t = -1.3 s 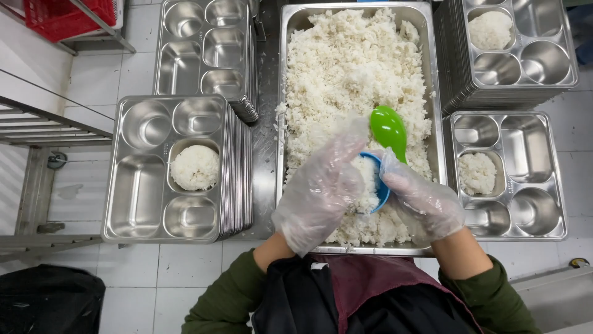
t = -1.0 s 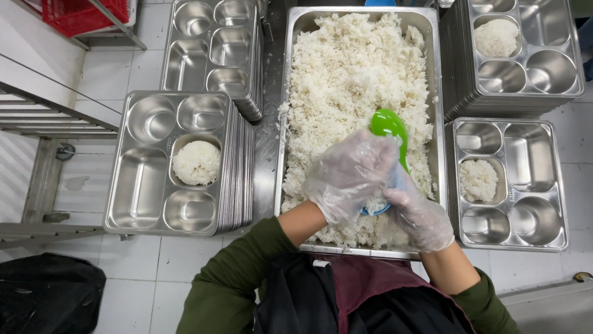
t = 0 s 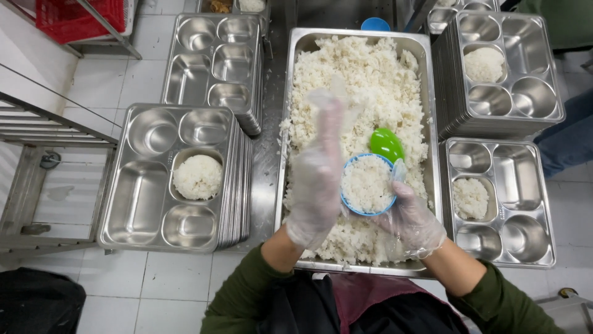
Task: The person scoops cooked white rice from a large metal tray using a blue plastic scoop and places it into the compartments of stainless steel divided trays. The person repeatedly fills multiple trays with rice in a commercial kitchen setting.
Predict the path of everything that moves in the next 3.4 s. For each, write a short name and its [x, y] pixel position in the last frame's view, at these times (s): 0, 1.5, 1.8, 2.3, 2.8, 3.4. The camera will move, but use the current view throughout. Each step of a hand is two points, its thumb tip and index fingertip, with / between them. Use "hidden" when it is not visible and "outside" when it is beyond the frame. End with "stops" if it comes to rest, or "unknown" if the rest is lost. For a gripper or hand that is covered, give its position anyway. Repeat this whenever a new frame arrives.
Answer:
blue plastic bowl scoop: [369, 185] [393, 121] [329, 154] [335, 165] [371, 184] [376, 191]
left hand: [331, 152]/[332, 107] [293, 114]/[266, 59] [334, 189]/[297, 151] [339, 203]/[310, 170] [371, 204]/[360, 172] [357, 157]/[363, 133]
right hand: [391, 181]/[357, 162] [374, 147]/[382, 92] [314, 173]/[334, 142] [325, 172]/[325, 166] [375, 163]/[360, 151] [404, 196]/[378, 171]

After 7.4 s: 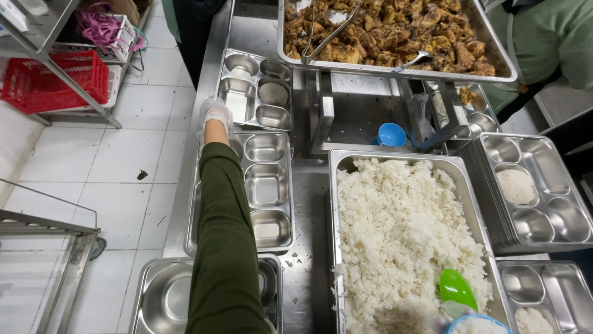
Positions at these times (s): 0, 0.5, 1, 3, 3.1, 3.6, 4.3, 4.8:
blue plastic bowl scoop: hidden [292, 228] [330, 233] hidden outside outside outside outside
stainless steel divided tray: [255, 90] [266, 114] [266, 114] [266, 114] [266, 114] [266, 114] [266, 114] hidden
left hand: [230, 134]/[226, 123] [181, 105]/[177, 108] [36, 313]/[49, 216] outside outside outside outside outside/[469, 325]

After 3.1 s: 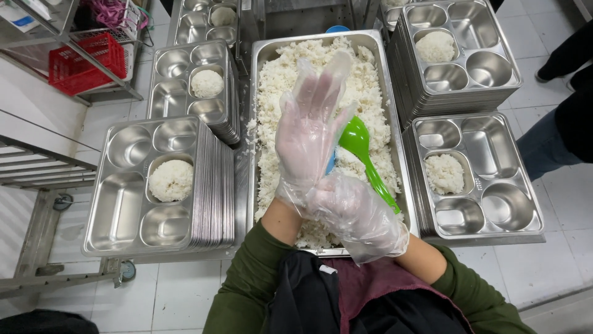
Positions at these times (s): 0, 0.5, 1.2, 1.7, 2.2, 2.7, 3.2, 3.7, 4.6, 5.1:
blue plastic bowl scoop: [330, 161] [330, 161] [330, 161] [311, 139] [274, 126] [278, 102] [288, 93] [326, 89] [349, 113] [340, 141]
green plastic rice paddle: [362, 156] [362, 156] [362, 156] [344, 128] [374, 67] [372, 83] stops
left hand: [280, 101]/[303, 65] [366, 146]/[346, 81] [436, 200]/[430, 199] [317, 168]/[334, 137] [273, 149]/[267, 115] [285, 123]/[282, 101] [319, 153]/[295, 146] [333, 127]/[296, 84] [352, 125]/[336, 94] [338, 99]/[345, 95]
right hand: [315, 183]/[316, 174] [409, 135]/[406, 90] [477, 95]/[448, 89] [365, 167]/[355, 133] [386, 96]/[385, 82] [319, 113]/[286, 85] [313, 118]/[291, 101] [330, 91]/[333, 87] [379, 115]/[358, 118] [385, 134]/[357, 129]

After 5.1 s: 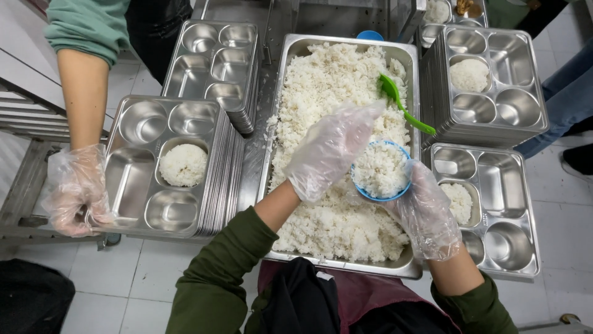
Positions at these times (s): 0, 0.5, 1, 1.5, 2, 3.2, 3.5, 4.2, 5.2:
blue plastic bowl scoop: [382, 171] [350, 164] [221, 39] [251, 37] [318, 122] [356, 162] [285, 162] [134, 163] [317, 147]
left hand: [378, 119]/[380, 112] [339, 187]/[337, 122] [4, 259]/[3, 216] [127, 174]/[153, 145] [323, 158]/[305, 131] [374, 137]/[369, 102] [361, 194]/[364, 132] [55, 194]/[28, 163] [328, 190]/[308, 146]
right hand: [411, 159]/[382, 146] [356, 183]/[346, 180] [221, 47]/[223, 23] [267, 66]/[252, 32] [314, 137]/[315, 124] [385, 170]/[368, 135] [348, 180]/[330, 154] [179, 171]/[133, 162] [304, 155]/[317, 151]

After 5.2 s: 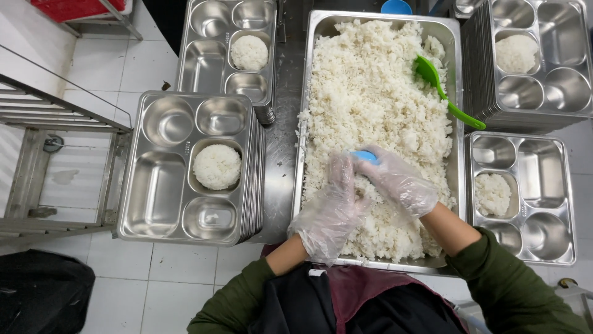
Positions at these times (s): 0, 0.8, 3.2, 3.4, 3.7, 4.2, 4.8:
blue plastic bowl scoop: [364, 159] [402, 166] [422, 190] [416, 192] [419, 190] [448, 208] [426, 209]
left hand: [372, 199]/[349, 153] [394, 129]/[385, 112] [196, 229]/[207, 212] [226, 215]/[225, 226] [230, 219]/[234, 221] [468, 231]/[468, 178] [371, 142]/[401, 169]
right hand: [344, 163]/[352, 153] [416, 168]/[405, 140] [435, 200]/[414, 162] [432, 201]/[406, 166] [441, 197]/[418, 165] [442, 203]/[422, 161] [460, 213]/[418, 182]

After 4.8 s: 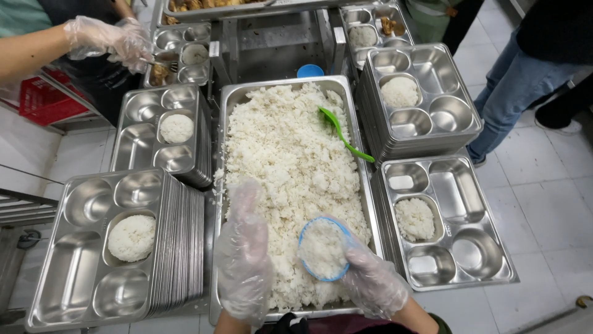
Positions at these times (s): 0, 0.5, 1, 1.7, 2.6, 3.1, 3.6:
blue plastic bowl scoop: [325, 249] [341, 232] [344, 229] [350, 226] stops
left hand: [251, 192]/[247, 215] [284, 240]/[276, 208] [282, 238]/[278, 209] [283, 236]/[279, 211] [283, 239]/[280, 212] [283, 239]/[280, 211] [280, 236]/[275, 210]
right hand: [347, 248]/[323, 223] [363, 225]/[348, 212] [368, 219]/[349, 207] [373, 218]/[359, 204] [376, 217]/[359, 206] [378, 216]/[358, 203] [369, 216]/[352, 204]

